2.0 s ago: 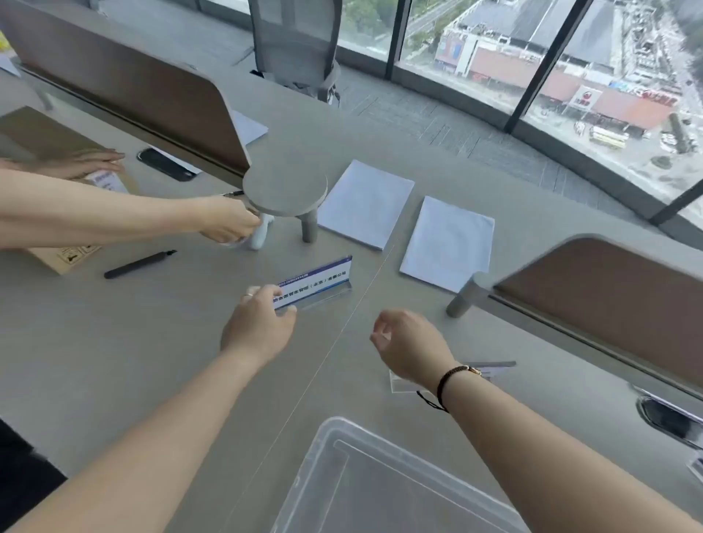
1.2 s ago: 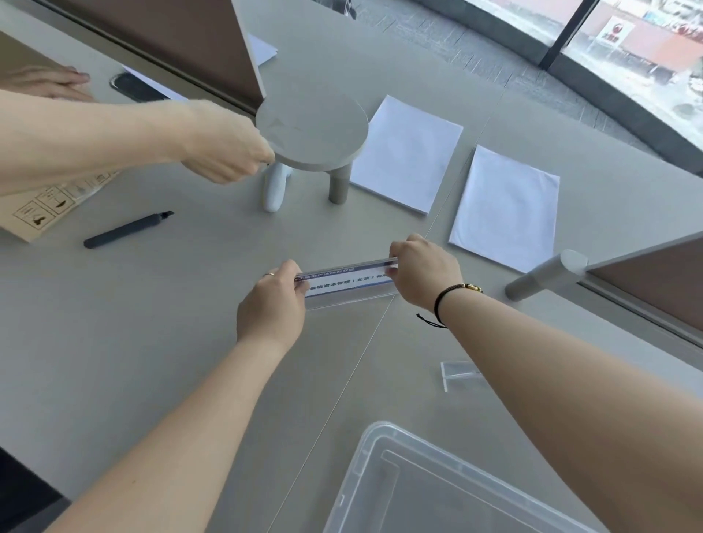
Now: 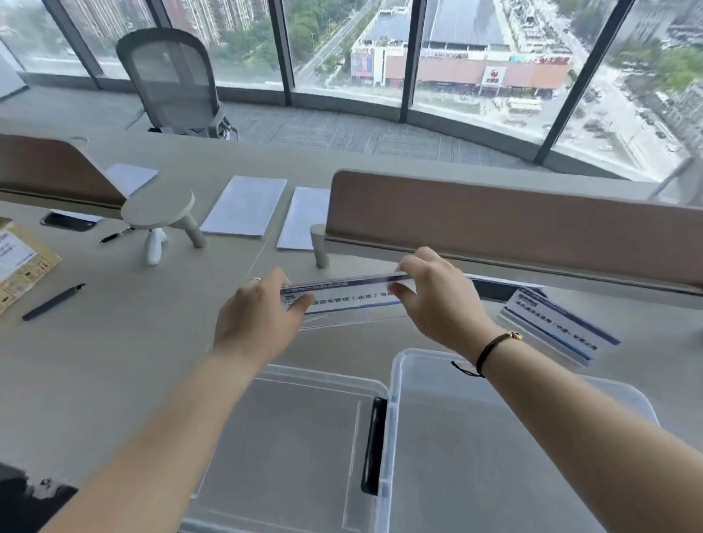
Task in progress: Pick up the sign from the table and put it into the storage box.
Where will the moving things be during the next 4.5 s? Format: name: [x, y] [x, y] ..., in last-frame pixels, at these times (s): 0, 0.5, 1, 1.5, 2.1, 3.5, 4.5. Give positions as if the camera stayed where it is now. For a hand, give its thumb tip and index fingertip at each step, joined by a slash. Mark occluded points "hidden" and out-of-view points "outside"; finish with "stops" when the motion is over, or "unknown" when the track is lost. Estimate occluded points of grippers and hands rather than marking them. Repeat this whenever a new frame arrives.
acrylic name sign with blue and white card: [346, 298] [506, 419] [515, 486] [478, 486] [438, 463] hidden hidden
acrylic name sign with blue and white card: [302, 308] [302, 308] [302, 308] [302, 308] [302, 308] [302, 308] [318, 310]
left hand: [313, 292]/[285, 293] [453, 410]/[418, 415] [462, 494]/[449, 509] outside outside/[413, 522] [304, 341]/[298, 334] [265, 305]/[272, 309]
right hand: [393, 278]/[401, 277] [530, 388]/[534, 375] [515, 434]/[513, 427] [465, 428]/[459, 424] [421, 415]/[411, 407] [399, 330]/[394, 324] [344, 288]/[341, 289]

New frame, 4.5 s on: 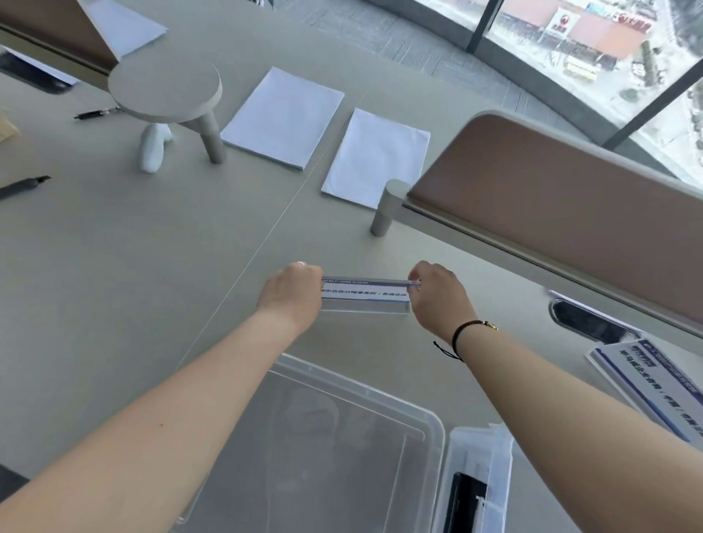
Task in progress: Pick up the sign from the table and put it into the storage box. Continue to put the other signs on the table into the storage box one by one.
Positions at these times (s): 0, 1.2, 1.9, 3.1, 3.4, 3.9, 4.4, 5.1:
acrylic name sign with blue and white card: [366, 293] [597, 482] outside [482, 518] [498, 527] outside outside outside
left hand: [307, 282]/[315, 287] outside outside outside outside outside outside outside
right hand: [419, 284]/[413, 284] outside outside [544, 514]/[524, 485] outside/[556, 490] outside outside outside

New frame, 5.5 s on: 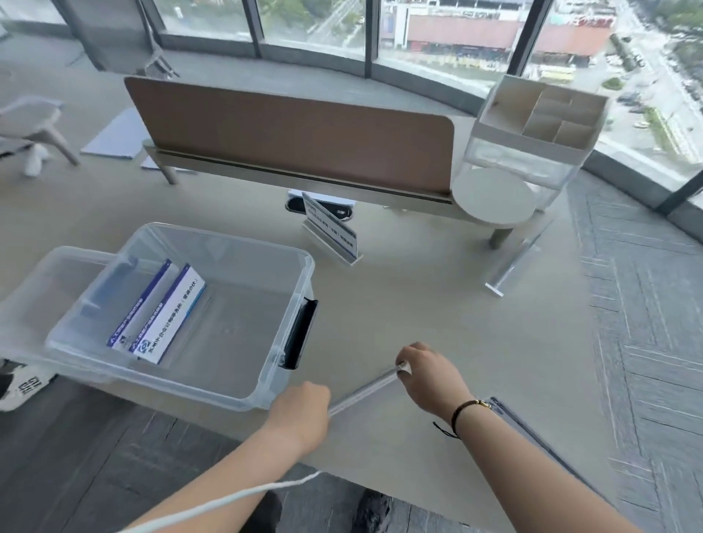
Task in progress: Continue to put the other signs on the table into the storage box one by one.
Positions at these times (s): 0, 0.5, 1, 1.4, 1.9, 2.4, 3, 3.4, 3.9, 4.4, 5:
acrylic name sign with blue and white card: [364, 391] [385, 373] [311, 282] [212, 294] [225, 313] [206, 311] [207, 315] [199, 316] [198, 308] stops
acrylic name sign with blue and white card: [538, 444] [538, 444] [538, 444] [538, 444] [538, 444] [538, 444] [538, 444] [538, 444] [538, 444] [538, 444] [555, 464]
left hand: [315, 409]/[314, 418] [344, 383]/[336, 394] [261, 304]/[247, 316] [160, 312]/[149, 322] [170, 344]/[168, 347] [149, 339]/[151, 337] [147, 337]/[147, 336] [151, 338]/[145, 338] [210, 282]/[213, 268] [412, 367]/[418, 346] [498, 413]/[499, 417]
right hand: [401, 369]/[397, 363] [419, 355]/[424, 349] [336, 262]/[347, 240] [222, 266]/[233, 246] [227, 294]/[232, 281] [205, 286]/[201, 276] [202, 286]/[197, 277] [194, 293]/[193, 268] [233, 282]/[243, 275] [458, 380]/[466, 369] [615, 502]/[604, 491]

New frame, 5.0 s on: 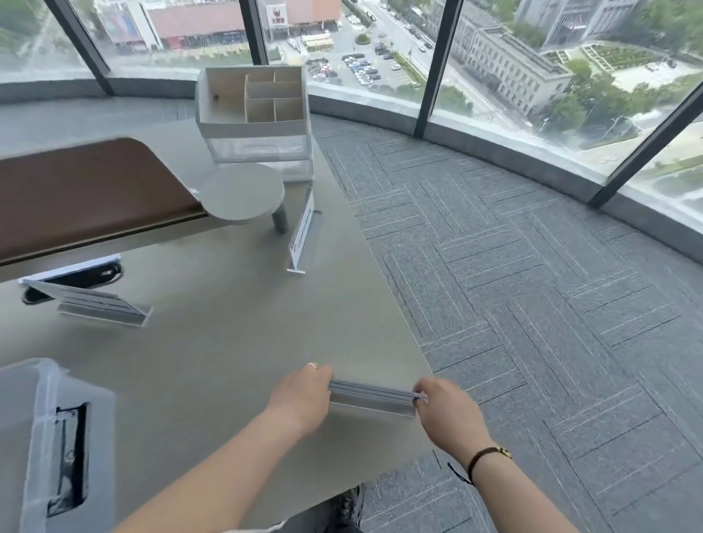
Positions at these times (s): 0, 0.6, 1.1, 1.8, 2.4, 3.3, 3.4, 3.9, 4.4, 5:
acrylic name sign with blue and white card: [373, 398] [355, 393] [245, 375] outside outside outside outside stops
acrylic name sign with blue and white card: [93, 302] [93, 302] [93, 302] [93, 302] [93, 302] [93, 302] [93, 302] [93, 302] [72, 301] [113, 310]
left hand: [319, 388]/[323, 389] [295, 395]/[298, 403] [174, 386]/[185, 385] outside outside outside outside outside outside [11, 300]/[24, 291]
right hand: [419, 395]/[414, 391] [402, 381]/[400, 388] [291, 350]/[295, 346] outside outside outside outside outside [19, 321]/[19, 319] [111, 295]/[114, 296]

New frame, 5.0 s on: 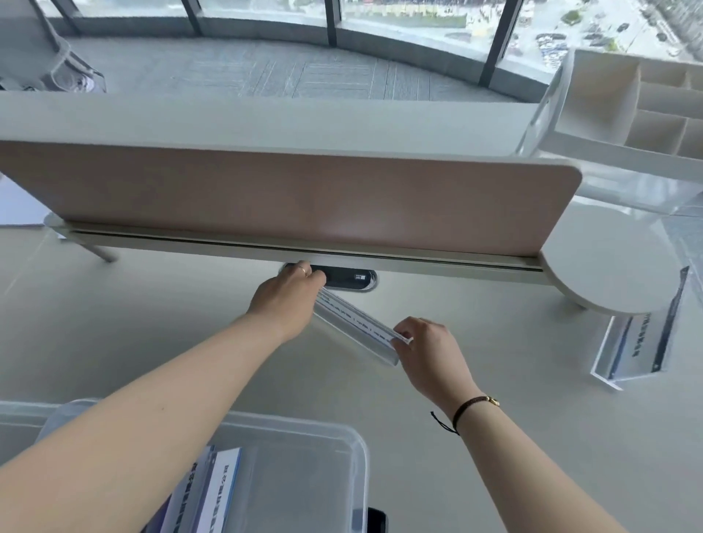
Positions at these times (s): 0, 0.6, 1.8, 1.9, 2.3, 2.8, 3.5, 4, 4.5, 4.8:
acrylic name sign with blue and white card: [356, 323] [339, 317] [267, 532] [266, 532] [250, 524] outside outside stops
left hand: [298, 297]/[311, 290] [258, 319]/[256, 321] outside outside outside outside outside outside outside outside
right hand: [399, 338]/[397, 336] [391, 323]/[390, 317] [264, 510]/[258, 495] [267, 502]/[254, 496] [253, 489]/[237, 488] [253, 486]/[224, 493] outside outside outside outside

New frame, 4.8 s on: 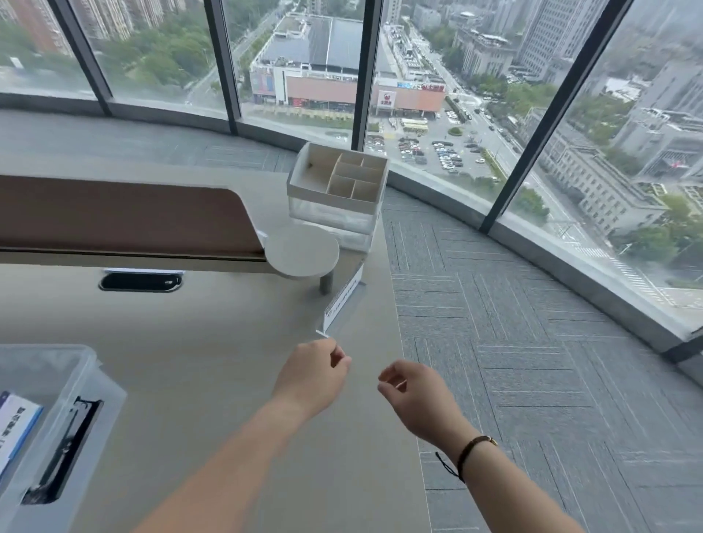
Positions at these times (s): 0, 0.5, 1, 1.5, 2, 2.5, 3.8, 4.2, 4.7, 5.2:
acrylic name sign with blue and white card: [342, 301] [345, 297] [336, 308] [341, 317] [315, 340] [260, 406] [23, 421] [65, 433] [78, 443] [70, 449]
left hand: [345, 357]/[340, 368] [338, 299]/[334, 297] [329, 299]/[334, 306] [330, 311]/[332, 318] [299, 342]/[302, 350] [186, 477]/[186, 483] outside outside outside outside
right hand: [381, 384]/[380, 383] [381, 280]/[376, 278] [364, 265]/[359, 264] [370, 274]/[371, 273] [354, 293]/[355, 292] [296, 380]/[300, 377] outside [12, 404]/[10, 398] [36, 403]/[32, 398] [37, 401]/[30, 398]

